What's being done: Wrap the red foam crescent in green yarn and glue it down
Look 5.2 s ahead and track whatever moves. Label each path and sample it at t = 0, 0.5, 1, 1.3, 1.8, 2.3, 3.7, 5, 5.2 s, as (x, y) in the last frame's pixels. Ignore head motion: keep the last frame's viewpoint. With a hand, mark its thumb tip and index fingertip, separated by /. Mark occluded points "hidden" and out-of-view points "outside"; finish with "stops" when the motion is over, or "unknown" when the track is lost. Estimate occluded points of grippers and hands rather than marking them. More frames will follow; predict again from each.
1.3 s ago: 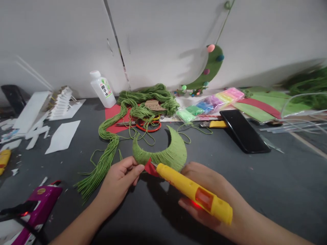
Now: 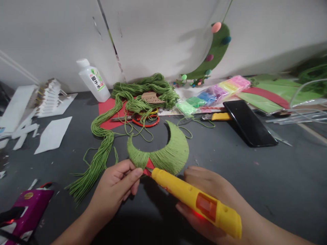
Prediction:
red foam crescent wrapped in green yarn: (166, 157) (166, 157) (163, 157) (165, 162) (158, 157) (159, 155) (164, 164) (159, 185) (160, 183)
yellow hot glue gun: (195, 201) (188, 202) (189, 229) outside stops
long strand of green yarn: (186, 129) (186, 129) (186, 129) (186, 129) (147, 185) (151, 174) (144, 182) (154, 169) (154, 165)
left hand: (143, 168)/(134, 184) (143, 170)/(135, 190) (136, 159)/(129, 175) (142, 165)/(140, 182) (137, 164)/(135, 180) (138, 164)/(137, 179) (144, 173)/(142, 174) (146, 181)/(145, 190) (153, 193)/(149, 189)

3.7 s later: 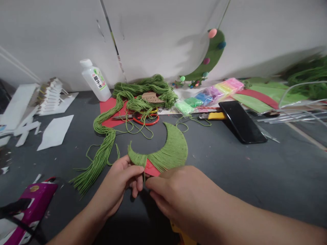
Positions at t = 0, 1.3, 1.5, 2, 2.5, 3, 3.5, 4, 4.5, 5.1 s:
red foam crescent wrapped in green yarn: (164, 158) (160, 175) (160, 173) (161, 171) (162, 173) (164, 183) (168, 191) (167, 184) (152, 159) (153, 197)
long strand of green yarn: (145, 176) (154, 164) (154, 160) (154, 157) (153, 161) (157, 169) (158, 173) (155, 158) (153, 133) (160, 141)
left hand: (146, 166)/(144, 167) (148, 172)/(147, 180) (155, 182)/(150, 179) (155, 176)/(150, 179) (150, 171)/(146, 176) (153, 177)/(150, 181) (153, 188)/(156, 193) (153, 185)/(156, 191) (136, 156)/(135, 154) (127, 181)/(123, 189)
right hand: (156, 194)/(155, 196) (156, 159)/(158, 164) (157, 158)/(160, 163) (157, 155)/(160, 160) (157, 159)/(160, 163) (160, 165)/(159, 169) (158, 167)/(159, 171) (155, 151)/(154, 154) (173, 124)/(166, 113) (168, 145)/(156, 128)

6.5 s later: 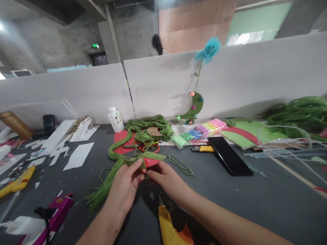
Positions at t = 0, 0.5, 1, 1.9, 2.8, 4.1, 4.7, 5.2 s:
red foam crescent wrapped in green yarn: (150, 159) (149, 161) (150, 171) (160, 186) (162, 200) (140, 161) (147, 160) (150, 163)
long strand of green yarn: (147, 177) (144, 173) (152, 172) (160, 174) (158, 185) (169, 155) (145, 171) (142, 175)
left hand: (145, 158)/(143, 160) (144, 160)/(141, 162) (151, 171)/(150, 170) (151, 176)/(153, 178) (156, 189)/(159, 186) (132, 155)/(133, 151) (140, 159)/(140, 157) (139, 159)/(139, 159)
right hand: (146, 173)/(140, 165) (148, 183)/(148, 187) (156, 175)/(156, 183) (161, 174)/(167, 179) (160, 186)/(164, 189) (156, 211)/(140, 216) (150, 173)/(140, 169) (147, 179)/(146, 185)

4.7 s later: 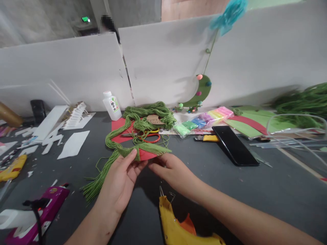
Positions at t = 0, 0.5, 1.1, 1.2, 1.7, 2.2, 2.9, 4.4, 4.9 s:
red foam crescent wrapped in green yarn: (148, 150) (151, 153) (147, 157) (150, 159) (163, 180) (168, 179) (159, 168) (156, 176) (159, 172)
long strand of green yarn: (146, 162) (142, 166) (142, 174) (149, 175) (161, 166) (165, 159) (159, 155) (156, 162) (158, 156)
left hand: (140, 149)/(140, 147) (139, 149)/(139, 149) (142, 153)/(140, 153) (147, 157)/(146, 154) (155, 168)/(158, 172) (158, 175)/(160, 170) (144, 158)/(141, 158) (145, 157)/(144, 170) (148, 162)/(149, 158)
right hand: (151, 165)/(139, 160) (148, 171)/(146, 176) (149, 189)/(150, 198) (154, 178)/(156, 189) (162, 162)/(169, 165) (164, 159)/(171, 165) (161, 152)/(165, 158) (159, 159)/(160, 167) (161, 154)/(160, 162)

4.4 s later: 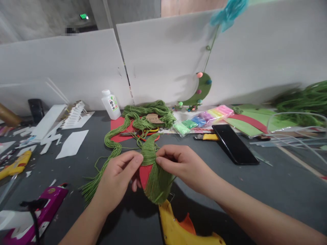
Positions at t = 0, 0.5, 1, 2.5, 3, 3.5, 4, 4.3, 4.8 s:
red foam crescent wrapped in green yarn: (155, 176) (158, 172) (156, 178) (151, 217) (138, 216) (176, 239) (194, 230) (163, 221) (164, 172)
long strand of green yarn: (155, 162) (158, 156) (156, 164) (175, 158) (164, 174) (156, 178) (164, 173) (168, 157) (199, 146)
left hand: (144, 157)/(143, 171) (147, 162)/(149, 158) (147, 164)/(147, 168) (119, 184)/(110, 193) (124, 183)/(113, 189) (150, 196)/(147, 198) (166, 191)/(165, 192) (152, 186)/(148, 188) (152, 158)/(152, 160)
right hand: (158, 159)/(159, 167) (160, 154)/(160, 162) (160, 164)/(162, 172) (227, 145)/(218, 145) (184, 155)/(169, 135) (169, 193)/(165, 197) (190, 190)/(181, 188) (205, 140)/(196, 140) (165, 164)/(160, 164)

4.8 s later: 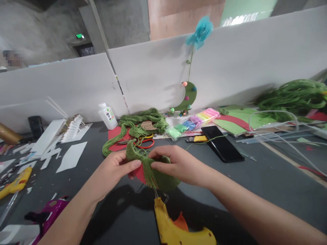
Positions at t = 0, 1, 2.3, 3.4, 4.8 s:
red foam crescent wrapped in green yarn: (152, 173) (146, 172) (146, 176) (143, 173) (145, 168)
yellow hot glue gun: (173, 231) (164, 204) (158, 201) (151, 226) (143, 227)
long strand of green yarn: (197, 144) (197, 144) (197, 144) (197, 144) (146, 189)
left hand: (141, 161)/(142, 164) (131, 168)/(128, 177) (133, 172)/(130, 183) (127, 165)/(124, 175) (134, 164)/(132, 173)
right hand: (152, 166)/(148, 166) (156, 210)/(160, 212) (148, 205)/(156, 210) (151, 232)/(157, 229) (144, 193)/(139, 198)

